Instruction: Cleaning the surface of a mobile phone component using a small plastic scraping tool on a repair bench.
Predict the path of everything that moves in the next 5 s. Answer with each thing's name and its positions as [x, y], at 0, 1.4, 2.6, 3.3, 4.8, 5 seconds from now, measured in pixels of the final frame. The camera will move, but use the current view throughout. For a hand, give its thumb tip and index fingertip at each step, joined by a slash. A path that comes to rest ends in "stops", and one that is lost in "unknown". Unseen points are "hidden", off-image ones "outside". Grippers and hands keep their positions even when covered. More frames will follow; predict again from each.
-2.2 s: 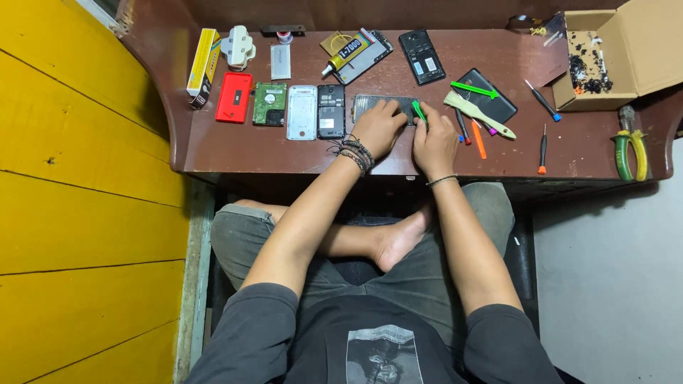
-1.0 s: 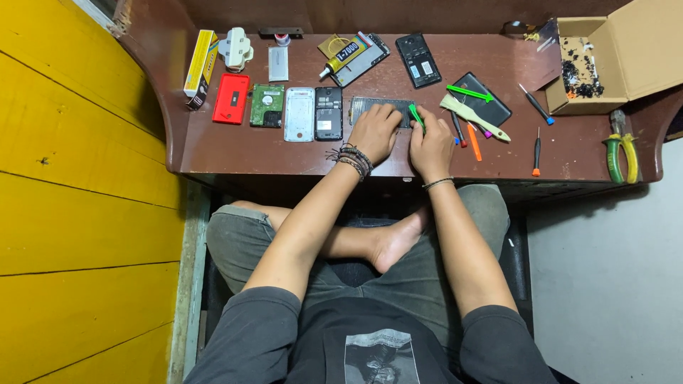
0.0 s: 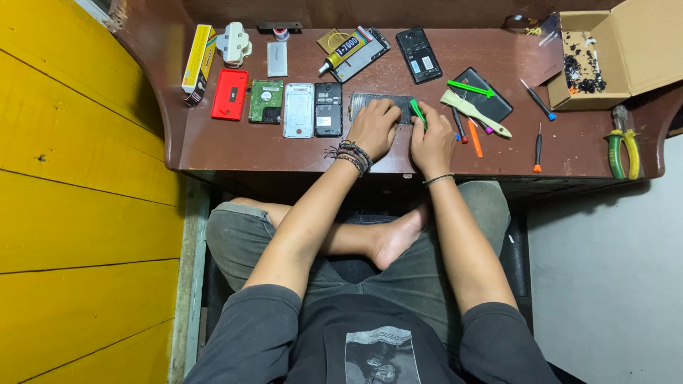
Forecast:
left hand: [394, 123]/[394, 121] [389, 122]/[395, 98] [393, 122]/[396, 108] stops
right hand: [419, 121]/[418, 104] [417, 126]/[414, 116] [412, 129]/[412, 124] [417, 123]/[417, 112] [410, 124]/[407, 119] [409, 124]/[408, 120]

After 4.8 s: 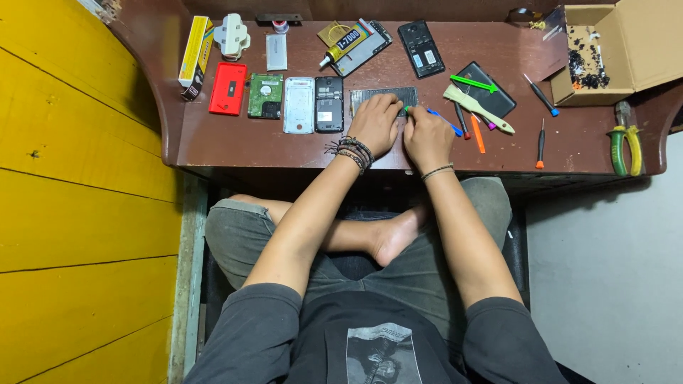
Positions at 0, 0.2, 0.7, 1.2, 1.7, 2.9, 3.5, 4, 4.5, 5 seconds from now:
small green plastic scraper: [409, 111] [407, 111] [408, 116] [410, 110] [409, 115] [422, 113] stops
left hand: [397, 122]/[401, 104] [396, 122]/[399, 104] [397, 122]/[401, 105] [397, 123]/[401, 105] [394, 120]/[401, 107] [400, 93]/[400, 98] stops

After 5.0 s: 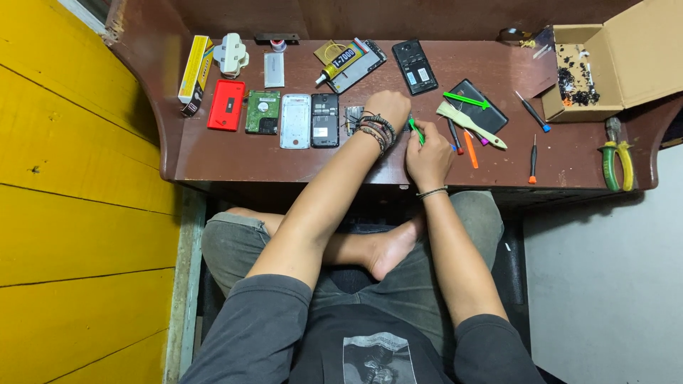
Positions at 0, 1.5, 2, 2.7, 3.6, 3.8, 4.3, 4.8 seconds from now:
left hand: [398, 105]/[398, 110] [390, 129]/[390, 126] [395, 111]/[396, 116] [390, 109]/[392, 114] [392, 110]/[394, 113] [392, 107]/[393, 112] [387, 118]/[392, 117] [384, 127]/[388, 127]

